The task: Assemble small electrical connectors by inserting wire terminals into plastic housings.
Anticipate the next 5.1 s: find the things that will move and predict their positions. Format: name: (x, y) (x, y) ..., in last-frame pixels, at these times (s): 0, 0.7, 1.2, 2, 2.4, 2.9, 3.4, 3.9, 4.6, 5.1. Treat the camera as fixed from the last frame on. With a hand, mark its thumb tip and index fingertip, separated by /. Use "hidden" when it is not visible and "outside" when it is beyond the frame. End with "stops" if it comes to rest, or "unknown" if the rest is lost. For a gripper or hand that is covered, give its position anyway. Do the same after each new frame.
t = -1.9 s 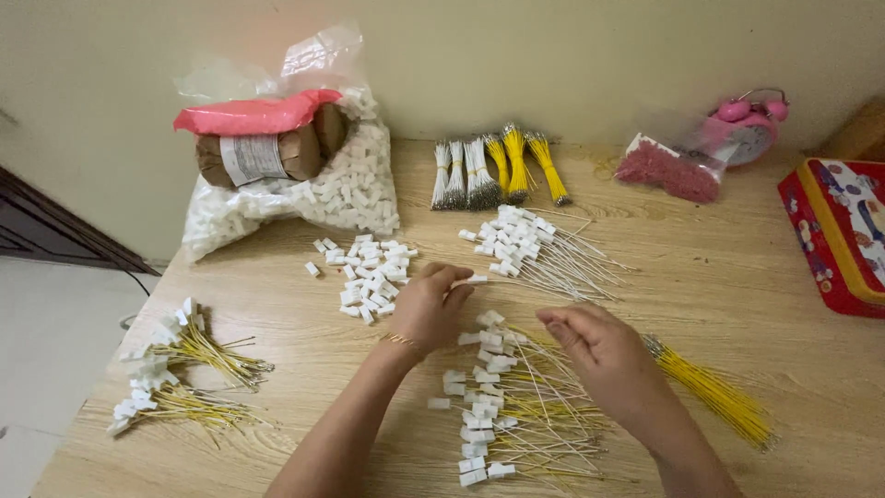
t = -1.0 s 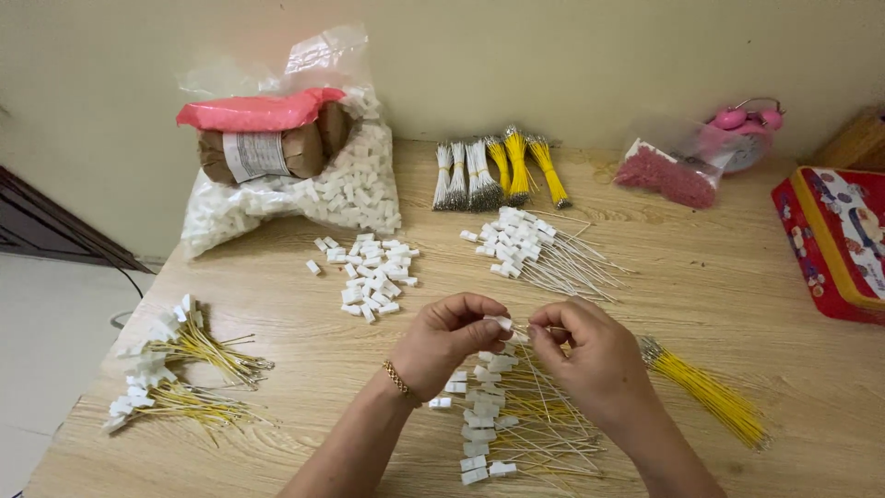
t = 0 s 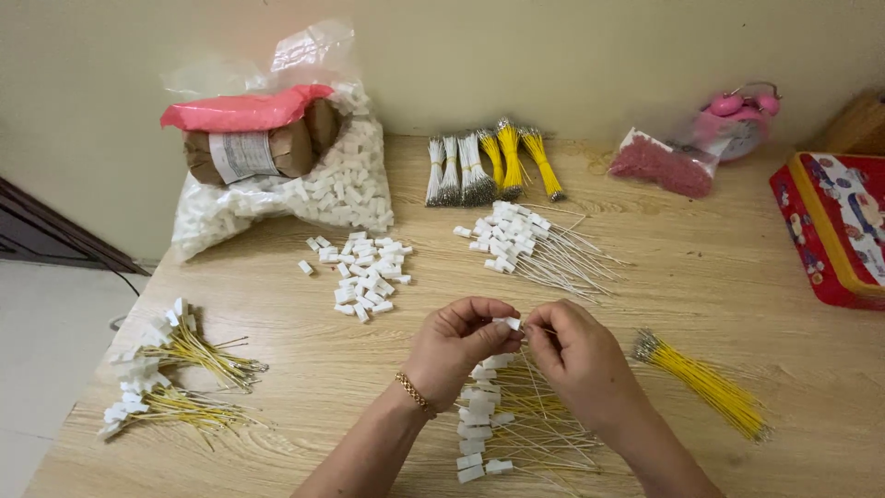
batch of connectors with yellow and white wires: (506, 418) (506, 418) (506, 418) (510, 407) (429, 404) (382, 361) (220, 358) (237, 345) (183, 358) (183, 358)
loose bundle of yellow wires: (698, 382) (698, 382) (648, 347) (666, 350) (684, 336) (691, 333) (685, 343) (663, 337) (712, 356) (737, 381)
small bunch of yellow wires: hidden hidden hidden hidden hidden hidden hidden hidden (720, 325) (795, 324)
left hand: (503, 331)/(506, 314) (509, 335)/(521, 324) (517, 343)/(518, 321) (503, 444)/(517, 367) (519, 400)/(497, 398) (393, 346)/(398, 347) (214, 350)/(208, 339) (234, 391)/(235, 327) (657, 404)/(675, 370) (687, 357)/(685, 352)
right hand: (532, 337)/(530, 332) (533, 334)/(535, 334) (655, 344)/(652, 323) (678, 366)/(686, 359) (696, 360)/(698, 357) (700, 357)/(700, 348) (705, 365)/(710, 352) (677, 344)/(679, 335) (724, 340)/(724, 328) (799, 340)/(778, 340)

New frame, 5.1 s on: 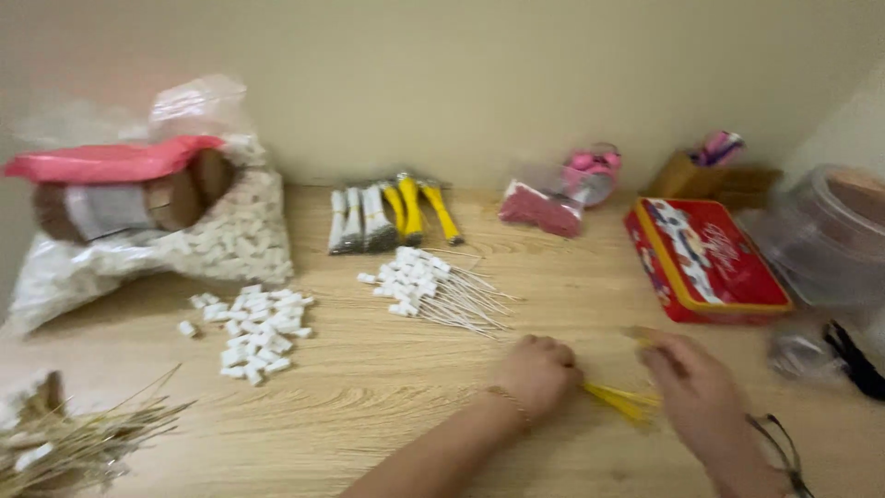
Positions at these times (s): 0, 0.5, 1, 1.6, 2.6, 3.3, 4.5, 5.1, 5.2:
batch of connectors with white wires: (430, 288) (430, 288) (446, 310) (386, 447) stops
small bunch of yellow wires: (647, 342) (642, 284) (550, 274) (579, 257) (488, 293) (453, 306) (459, 317) stops
left hand: (575, 381)/(573, 376) (529, 320)/(539, 302) (480, 306)/(447, 267) (405, 244)/(399, 247) (408, 368)/(404, 364) (422, 322)/(425, 321) (408, 322)/(420, 309) (403, 319)/(415, 308) (410, 322)/(419, 312)
right hand: (651, 355)/(638, 357) (635, 300)/(630, 305) (541, 288)/(535, 288) (575, 273)/(560, 281) (474, 310)/(464, 310) (443, 325)/(441, 330) (447, 335)/(450, 333) stops

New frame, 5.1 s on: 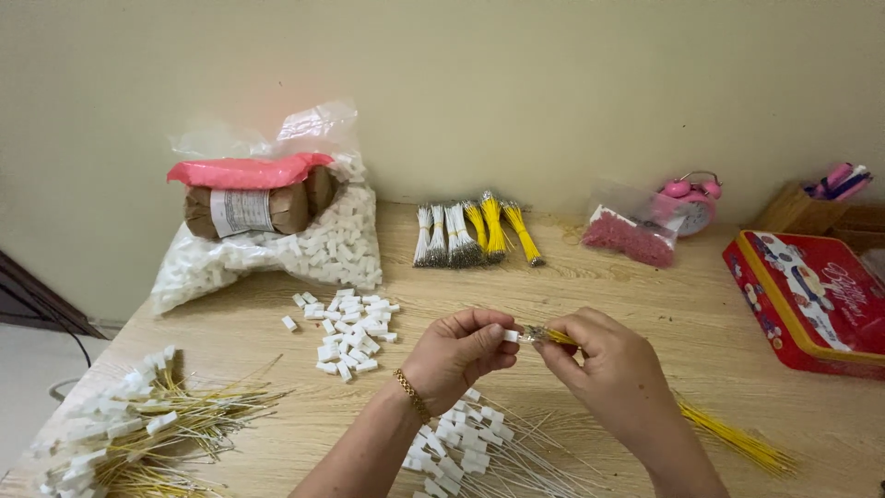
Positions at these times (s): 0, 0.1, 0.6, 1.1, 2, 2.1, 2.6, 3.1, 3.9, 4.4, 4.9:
small bunch of yellow wires: (555, 336) (551, 337) (544, 331) (536, 339) (560, 304) (565, 301) (558, 317) (554, 317) (552, 322) (548, 321) (541, 321)
white connector with wire: (510, 336) (514, 339) (515, 337) (512, 344) (480, 335) (477, 334) (466, 330) stops
white connector with wire: hidden hidden hidden hidden hidden hidden hidden (480, 363) (503, 333) (505, 329) (511, 326)
left hand: (496, 331)/(506, 322) (503, 334)/(511, 326) (504, 332)/(510, 324) (504, 333)/(507, 327) (492, 335)/(493, 327) (488, 342)/(493, 319) (477, 405)/(476, 397) (481, 368)/(483, 371) (500, 328)/(504, 334) (496, 321)/(507, 322) (497, 318)/(507, 321)
right hand: (545, 352)/(547, 349) (542, 351)/(543, 347) (541, 350)/(537, 341) (533, 353)/(532, 352) (557, 314)/(548, 325) (554, 309)/(549, 310) (542, 330)/(536, 331) (535, 334)/(527, 331) (535, 332)/(528, 325) (536, 341)/(531, 335) (529, 339)/(527, 334)

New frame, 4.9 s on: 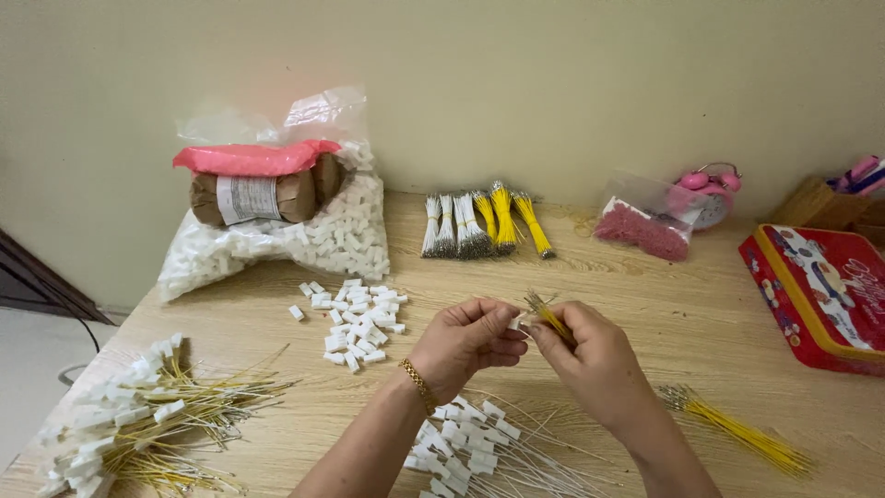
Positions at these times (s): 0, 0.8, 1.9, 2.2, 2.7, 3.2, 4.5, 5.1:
small bunch of yellow wires: (549, 317) (539, 332) (543, 320) (532, 350) (520, 296) (517, 308) (536, 302) (532, 304)
white connector with wire: (519, 321) (516, 334) (514, 357) (517, 357) hidden hidden hidden hidden
white connector with wire: hidden hidden hidden (467, 364) (470, 336) (479, 335) (484, 311) (491, 315)
left hand: (505, 313)/(514, 315) (513, 324)/(518, 329) (457, 394)/(457, 384) (461, 377)/(471, 357) (479, 343)/(482, 330) (491, 314)/(495, 321) (480, 299)/(491, 298) (486, 302)/(495, 302)
right hand: (537, 334)/(535, 330) (537, 352)/(531, 340) (535, 334)/(527, 331) (530, 376)/(543, 366) (514, 308)/(515, 308) (518, 324)/(510, 322) stops

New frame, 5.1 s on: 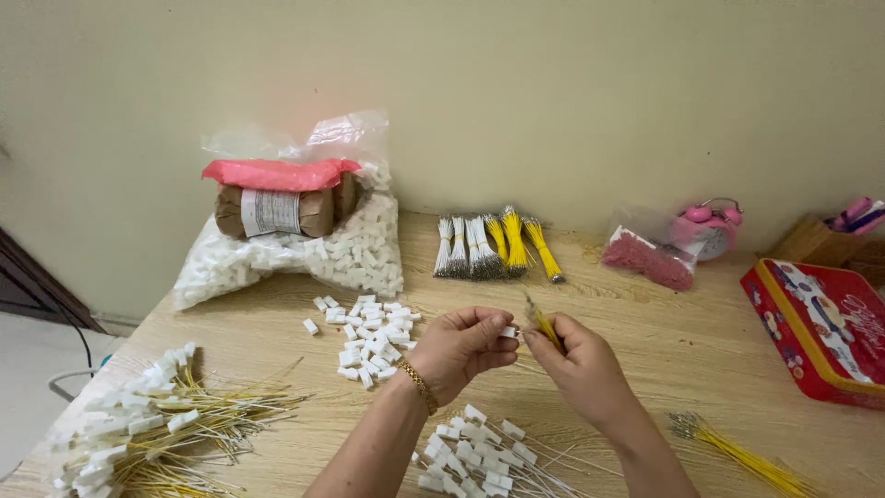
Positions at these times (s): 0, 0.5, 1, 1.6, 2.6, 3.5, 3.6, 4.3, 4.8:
small bunch of yellow wires: (543, 324) (530, 331) (622, 292) (549, 319) (539, 328) (551, 327) (552, 327) (544, 325) (563, 312)
white connector with wire: (509, 332) (510, 338) (495, 347) stops
white connector with wire: hidden hidden hidden hidden (519, 337) (513, 331) (510, 331) (514, 336) (496, 348)
left hand: (499, 320)/(507, 320) (501, 325)/(502, 326) (500, 357)/(501, 330) (504, 437)/(511, 422) (514, 335)/(518, 333) (501, 321)/(505, 322) (500, 323)/(503, 321) (503, 325)/(508, 325) (502, 338)/(498, 332)
right hand: (531, 341)/(523, 337) (522, 342)/(528, 352) (606, 292)/(596, 278) (542, 332)/(537, 333) (535, 342)/(535, 352) (538, 339)/(533, 339) (538, 339)/(535, 344) (536, 342)/(531, 340) (563, 319)/(550, 323)

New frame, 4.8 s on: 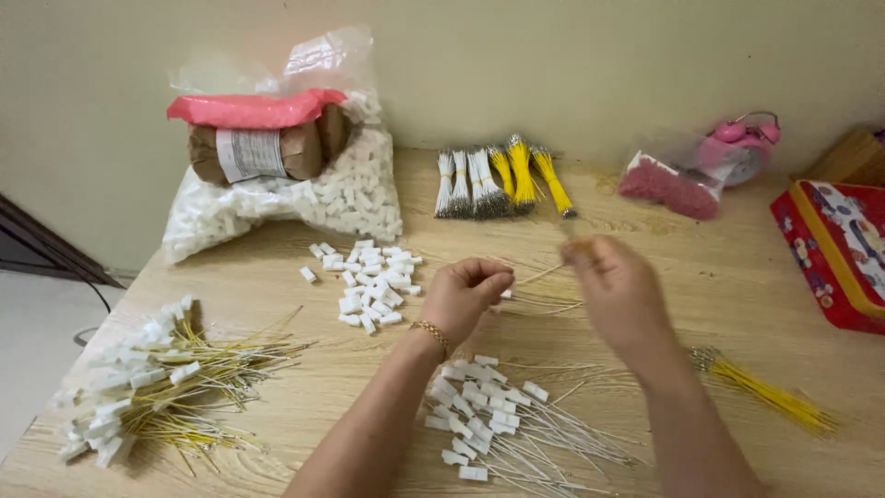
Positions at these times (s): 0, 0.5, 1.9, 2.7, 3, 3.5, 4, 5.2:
small bunch of yellow wires: (578, 252) (564, 256) (556, 268) (543, 266) (550, 268) (624, 236) (581, 260) (569, 270)
white connector with wire: hidden hidden (516, 273) (529, 271) (531, 273) (511, 295) hidden hidden
white connector with wire: hidden hidden hidden hidden hidden hidden (533, 316) (528, 278)
left hand: (512, 281)/(508, 275) (507, 367)/(495, 356) (507, 265)/(515, 264) (513, 268)/(516, 267) (518, 267)/(515, 268) (558, 382)/(554, 357) (534, 333)/(538, 317) (521, 275)/(524, 278)
right hand: (578, 258)/(564, 263) (558, 270)/(557, 267) (546, 284)/(545, 288) (542, 284)/(541, 288) (539, 279)/(539, 288) (612, 241)/(598, 250) (566, 272)/(558, 274) (550, 286)/(542, 279)

